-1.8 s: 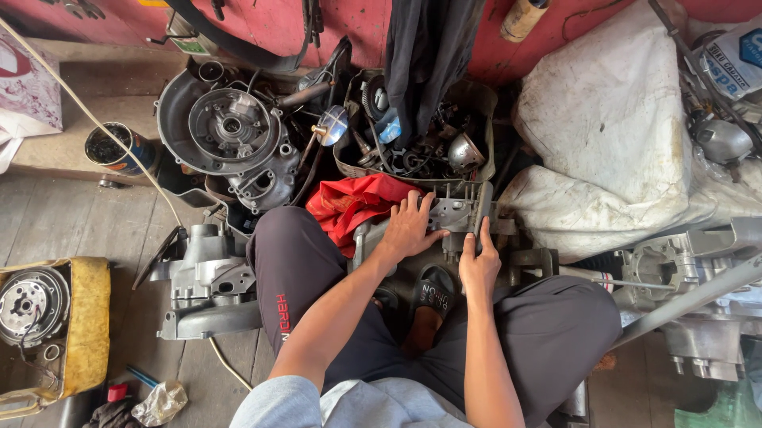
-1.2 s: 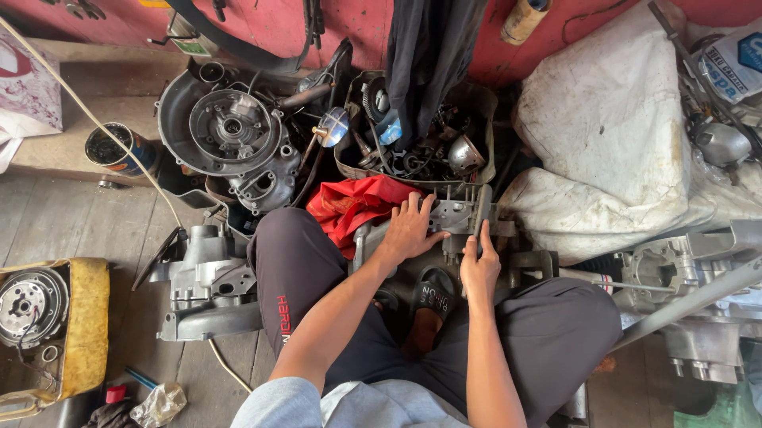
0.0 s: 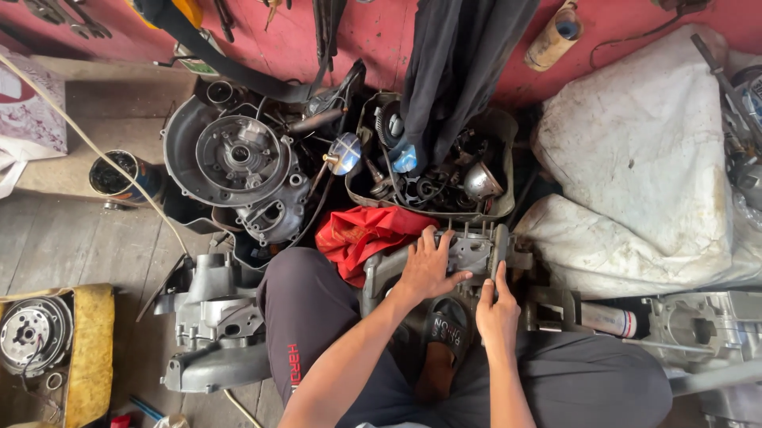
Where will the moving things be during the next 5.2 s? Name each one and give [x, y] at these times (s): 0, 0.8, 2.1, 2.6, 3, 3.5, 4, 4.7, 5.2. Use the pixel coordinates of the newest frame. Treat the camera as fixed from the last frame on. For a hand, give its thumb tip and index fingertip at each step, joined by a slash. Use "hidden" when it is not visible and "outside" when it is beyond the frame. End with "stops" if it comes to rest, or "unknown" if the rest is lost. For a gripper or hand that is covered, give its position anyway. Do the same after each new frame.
left hand: [470, 275]/[451, 233] [471, 275]/[451, 233] [470, 275]/[451, 232] [471, 275]/[451, 233] [471, 276]/[452, 234] [444, 294]/[434, 254] [424, 321]/[420, 294] [423, 280]/[416, 250] [419, 300]/[418, 269]

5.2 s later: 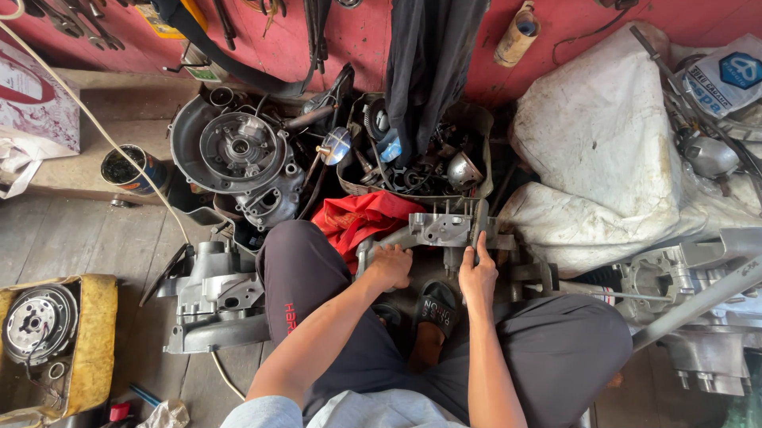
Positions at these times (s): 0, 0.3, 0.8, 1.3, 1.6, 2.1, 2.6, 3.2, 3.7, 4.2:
left hand: [409, 281]/[407, 253] [410, 280]/[407, 252] [407, 279]/[408, 251] [406, 278]/[408, 251] [406, 278]/[409, 251] [408, 280]/[410, 253] [355, 369]/[440, 309] [325, 316]/[430, 274] [309, 308]/[439, 278] [288, 349]/[468, 324]

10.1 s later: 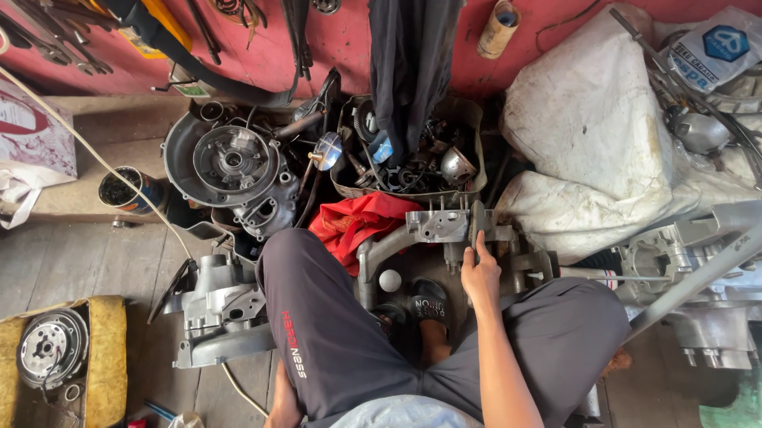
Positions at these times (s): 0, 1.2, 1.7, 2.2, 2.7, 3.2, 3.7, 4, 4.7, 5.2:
left hand: [279, 396]/[305, 390] [345, 327]/[298, 300] [328, 256]/[300, 227] [409, 232]/[405, 200] [436, 239]/[428, 209] [432, 255]/[427, 210] stops

